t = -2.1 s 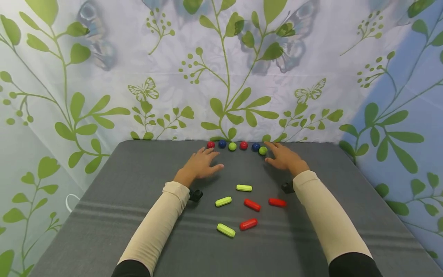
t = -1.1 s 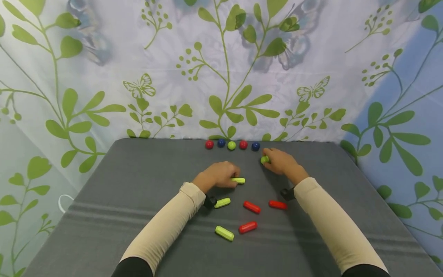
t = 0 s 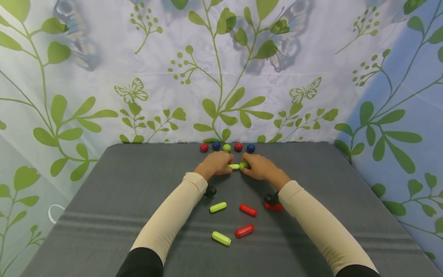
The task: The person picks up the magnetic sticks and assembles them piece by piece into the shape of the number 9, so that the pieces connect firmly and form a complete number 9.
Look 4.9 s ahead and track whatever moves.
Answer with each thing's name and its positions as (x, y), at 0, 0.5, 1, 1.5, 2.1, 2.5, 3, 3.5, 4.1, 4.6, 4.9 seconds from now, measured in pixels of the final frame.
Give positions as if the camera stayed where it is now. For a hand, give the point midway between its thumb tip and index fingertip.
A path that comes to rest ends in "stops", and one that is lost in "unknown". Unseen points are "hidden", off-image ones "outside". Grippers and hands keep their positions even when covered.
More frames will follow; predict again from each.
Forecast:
lime green ball: (227, 148) (227, 148) (227, 148) (228, 149) (229, 151) (223, 154) (218, 165) stops
left hand: (233, 168) (233, 169) (228, 152) (233, 148) (233, 152) (228, 156) (224, 167) (226, 167) (226, 166) (225, 166) (218, 165)
right hand: (245, 168) (238, 169) (237, 169) (237, 169) (238, 170) (240, 168) (238, 168) (237, 168) (237, 168) (232, 166) (224, 164)

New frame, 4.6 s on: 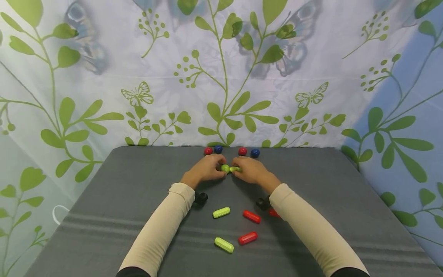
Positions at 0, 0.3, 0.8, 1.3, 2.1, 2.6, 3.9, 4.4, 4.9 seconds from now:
lime green magnetic stick: (221, 212) (221, 212) (221, 212) (220, 197) (223, 182) stops
left hand: (229, 170) (222, 169) (227, 202) (225, 200) (227, 181) (229, 177) (220, 173) (212, 151) (212, 154)
right hand: (236, 171) (228, 168) stops

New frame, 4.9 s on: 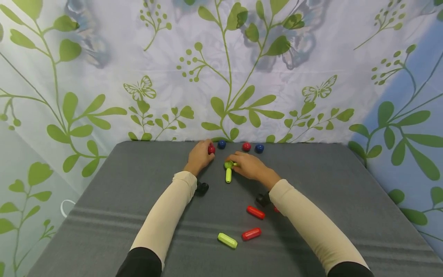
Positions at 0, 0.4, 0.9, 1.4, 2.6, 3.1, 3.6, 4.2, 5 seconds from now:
red ball: (211, 149) (212, 164) (222, 191) (227, 188) (227, 185) stops
red magnetic stick: (256, 212) (256, 212) (256, 212) (256, 212) (256, 212) (254, 211) (256, 209) (247, 189) (241, 184)
left hand: (215, 150) (216, 165) (226, 193) (231, 191) (233, 188) stops
right hand: (232, 166) (231, 166) (231, 166) (232, 166) (246, 172) (258, 212) (259, 213) (251, 194) (243, 188)

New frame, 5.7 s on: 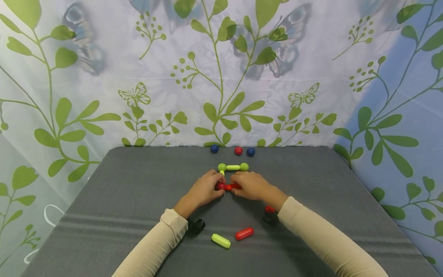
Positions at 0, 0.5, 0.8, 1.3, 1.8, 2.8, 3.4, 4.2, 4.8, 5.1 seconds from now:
red magnetic stick: (271, 209) (271, 209) (271, 209) (273, 209) (275, 209) (251, 180) (247, 173) (244, 175) stops
left hand: (227, 189) (227, 189) (227, 189) (229, 179) (238, 168) (237, 169) (236, 168) (236, 169) (237, 169) (240, 173)
right hand: (236, 190) (236, 190) (236, 189) (264, 202) (277, 213) (257, 183) (253, 176) (247, 176) (249, 174) (258, 161)

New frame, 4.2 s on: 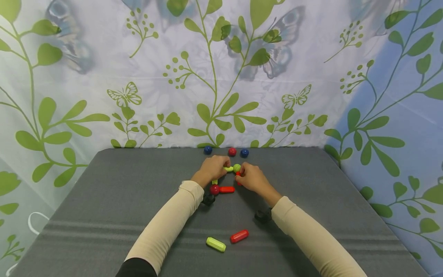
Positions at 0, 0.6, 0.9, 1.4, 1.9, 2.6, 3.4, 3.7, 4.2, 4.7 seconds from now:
dark blue ball: (244, 153) (244, 153) (244, 153) (244, 154) (253, 163) (244, 191) (241, 189) stops
left hand: (230, 170) (231, 170) (235, 174) (230, 193) (231, 191) (234, 191) stops
right hand: (242, 177) (243, 175) (252, 162) (247, 154) (257, 165) (248, 194) (246, 179) (243, 176) stops

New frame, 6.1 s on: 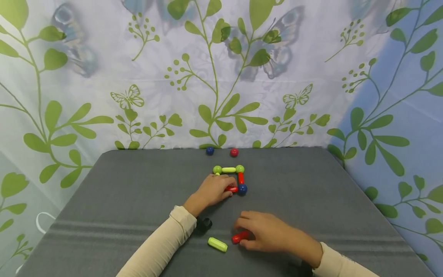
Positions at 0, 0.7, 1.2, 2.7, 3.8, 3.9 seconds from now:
red magnetic stick: (242, 237) (245, 220) (248, 200) (242, 201) stops
red ball: (234, 152) (234, 152) (234, 152) (234, 152) (253, 161) (256, 163)
right hand: (240, 238) (245, 225) (252, 203) (251, 170) (254, 162) (258, 166)

